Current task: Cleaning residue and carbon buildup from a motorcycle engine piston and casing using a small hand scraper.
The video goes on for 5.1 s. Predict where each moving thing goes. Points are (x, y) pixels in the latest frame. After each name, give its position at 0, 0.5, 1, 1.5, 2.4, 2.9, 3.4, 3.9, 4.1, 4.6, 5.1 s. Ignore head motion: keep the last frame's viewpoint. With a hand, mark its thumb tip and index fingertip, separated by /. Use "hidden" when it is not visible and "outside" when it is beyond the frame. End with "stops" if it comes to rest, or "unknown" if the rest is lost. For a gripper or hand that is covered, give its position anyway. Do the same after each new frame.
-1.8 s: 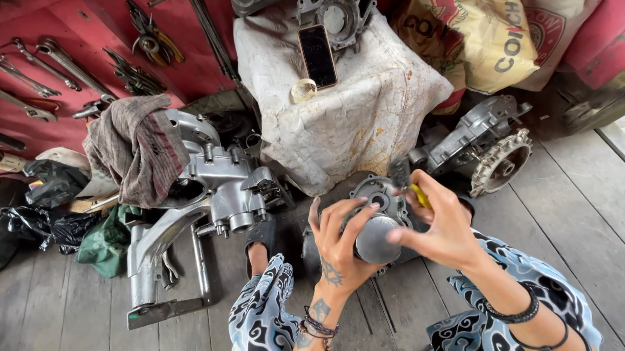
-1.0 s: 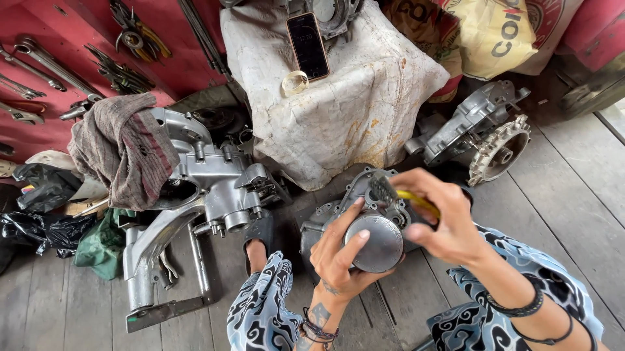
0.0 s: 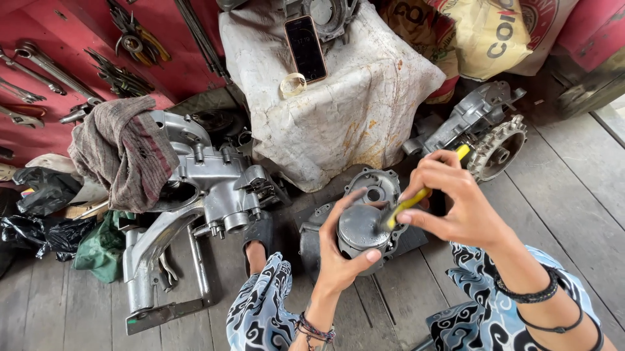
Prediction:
silver metal piston: (363, 234) (349, 228) (350, 231) (354, 230) (352, 227) stops
yellow-handled wire brush: (422, 192) (432, 186) (413, 202) (427, 189) (428, 193) (425, 200) (421, 200) (426, 193) (426, 192) (420, 201) (427, 193)
left hand: (380, 254)/(366, 191) (342, 223)/(353, 190) (330, 230)/(353, 191) (346, 232)/(348, 194) (348, 230)/(341, 192) (353, 231)/(340, 193) (343, 226)/(332, 191) (347, 225)/(332, 190) (347, 225)/(332, 190) (349, 226)/(334, 190) (341, 224)/(335, 190)
right hand: (400, 221)/(408, 208) (389, 222)/(408, 208) (380, 231)/(388, 211) (395, 220)/(409, 208) (393, 226)/(408, 212) (387, 232)/(405, 221) (378, 231)/(396, 223) (384, 221)/(404, 212) (386, 219)/(405, 208) (382, 232)/(398, 220) (386, 220)/(406, 209)

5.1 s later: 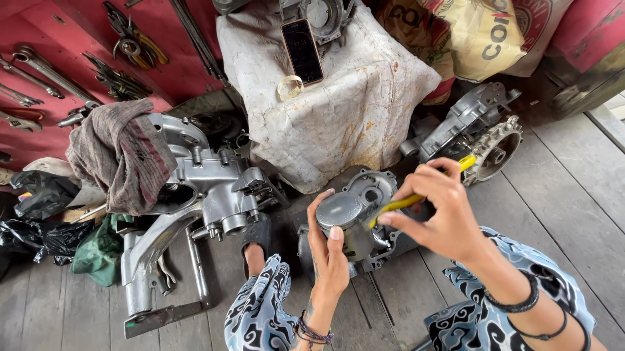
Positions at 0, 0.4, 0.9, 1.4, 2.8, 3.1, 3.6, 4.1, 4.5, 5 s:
silver metal piston: (345, 225) (346, 222) (347, 224) (346, 225) (343, 229) (343, 227) (347, 232) (342, 234) (338, 234) (332, 232)
yellow-handled wire brush: (420, 194) (410, 208) (414, 198) (425, 189) (406, 207) (409, 204) (414, 202) (414, 196) (410, 205) (412, 211)
left hand: (336, 226)/(331, 192) (342, 226)/(332, 192) (343, 225)/(338, 192) (338, 222)/(334, 191) (322, 227)/(338, 199) (327, 227)/(339, 198) (323, 229)/(348, 202) (308, 231)/(344, 200) (301, 228)/(340, 197) (292, 229)/(332, 196)
right hand: (380, 221)/(399, 210) (371, 239)/(391, 224) (379, 227)/(396, 216) (383, 216)/(402, 205) (369, 248)/(391, 225) (369, 247)/(392, 227) (376, 243)/(397, 222) (373, 234)/(397, 209) (365, 251)/(392, 219) (363, 256)/(392, 227)

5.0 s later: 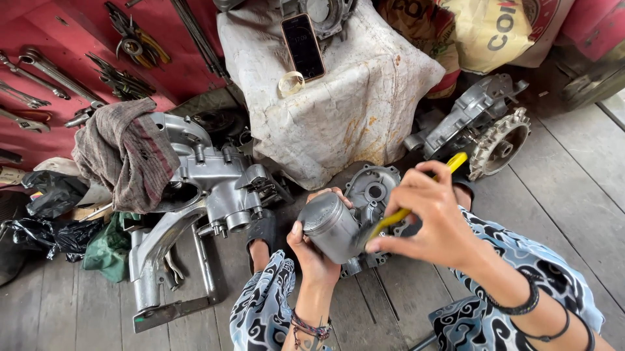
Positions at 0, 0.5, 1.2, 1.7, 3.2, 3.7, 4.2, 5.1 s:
silver metal piston: (332, 227) (341, 220) (343, 222) (345, 225) (335, 210) (335, 210) (336, 212) (328, 209)
yellow-handled wire brush: (412, 205) (410, 206) (421, 192) (422, 187) (422, 192) (423, 193) (421, 196) (424, 191)
left hand: (292, 225)/(331, 191) (324, 224)/(334, 194) (328, 227)/(337, 198) (320, 225)/(342, 195) (344, 218)/(317, 195) (348, 219)/(317, 197) (349, 223)/(319, 198) (335, 222)/(310, 196)
right hand: (363, 251)/(392, 221) (362, 253)/(389, 224) (372, 232)/(399, 209) (376, 223)/(404, 205) (359, 229)/(394, 211) (359, 230)/(389, 210) (358, 235)/(386, 215) (361, 227)/(393, 205)

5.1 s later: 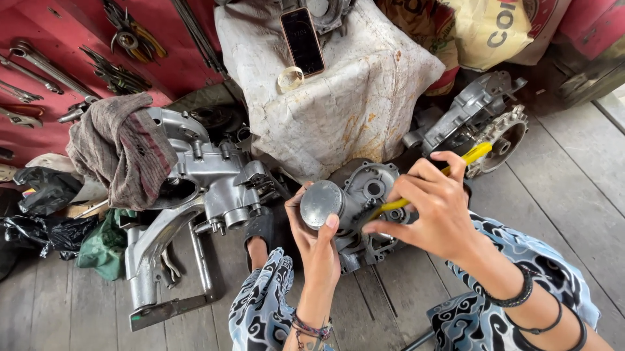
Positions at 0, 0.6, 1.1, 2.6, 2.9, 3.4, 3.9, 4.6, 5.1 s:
silver metal piston: (328, 208) (327, 208) (332, 216) (328, 234) (330, 237) (335, 240) (337, 242) (347, 246) (346, 245)
yellow-handled wire brush: (425, 189) (419, 195) (429, 189) (397, 218) (398, 223) (404, 221) (400, 227) (416, 204) (417, 200)
left hand: (335, 220)/(310, 195) (321, 221)/(308, 190) (313, 224)/(321, 189) (284, 226)/(327, 196) (284, 230)/(329, 200) (296, 231)/(340, 205) (300, 243)/(344, 207) (311, 248)/(357, 211) (312, 245)/(354, 211)
right hand: (362, 226)/(393, 204) (358, 239)/(388, 218) (371, 229)/(401, 207) (371, 269)/(385, 235) (370, 273)/(390, 239) (375, 272)/(397, 238) (369, 286)/(389, 246) (379, 260)/(400, 222) (379, 249)/(402, 217)

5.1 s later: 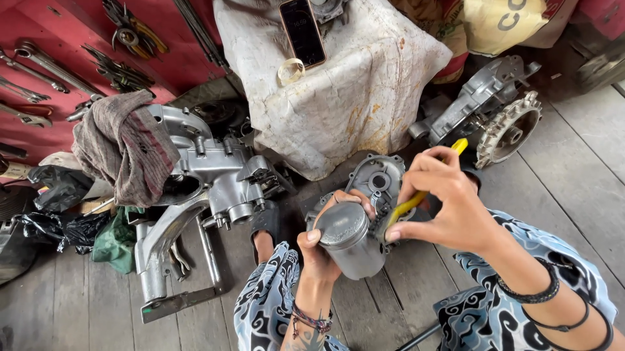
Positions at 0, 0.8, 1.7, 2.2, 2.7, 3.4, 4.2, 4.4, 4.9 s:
silver metal piston: (350, 239) (353, 210) (349, 201) (357, 214) (342, 226) (366, 214) (355, 209) (357, 205) (358, 217)
yellow-handled wire brush: (422, 193) (429, 182) (428, 180) (428, 177) (498, 145) (431, 178) (420, 181) (426, 185) (432, 170)
left hand: (314, 239)/(358, 204) (347, 211)/(344, 185) (352, 201)/(333, 179) (329, 207)/(354, 172) (303, 199)/(354, 173) (344, 203)/(353, 173) (324, 199)/(345, 171) (341, 202)/(345, 172) (330, 207)/(352, 178)
right hand: (383, 243)/(406, 211) (374, 223)/(404, 199) (370, 214)/(403, 195) (385, 212)/(409, 193) (582, 142)/(490, 151) (400, 174)/(410, 192) (370, 201)/(391, 200) (374, 207)/(394, 205) (386, 183)/(402, 187)

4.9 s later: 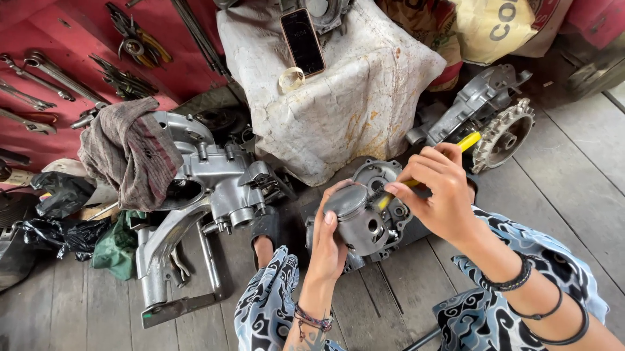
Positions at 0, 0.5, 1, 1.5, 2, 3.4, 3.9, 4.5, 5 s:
silver metal piston: (356, 219) (351, 217) (344, 212) (346, 213) (338, 211) (329, 191) (344, 206) (341, 203) (357, 203)
yellow-handled wire brush: (427, 172) (418, 187) (419, 181) (415, 190) (421, 180) (404, 182) (395, 179) (406, 183) (423, 168)
left hand: (328, 209)/(350, 181) (320, 212)/(345, 180) (309, 207)/(334, 175) (315, 208)/(336, 175) (300, 206)/(326, 175) (296, 185)/(323, 180) (328, 188)/(339, 184) (335, 200)/(343, 185) (365, 210)/(344, 172)
right hand: (382, 184)/(399, 189) (372, 205)/(391, 208) (372, 198)/(394, 201) (366, 213)/(386, 212) (371, 198)/(393, 201) (394, 190)/(389, 189) (384, 179)/(371, 178) (392, 182)/(380, 170) (403, 170)/(396, 173)

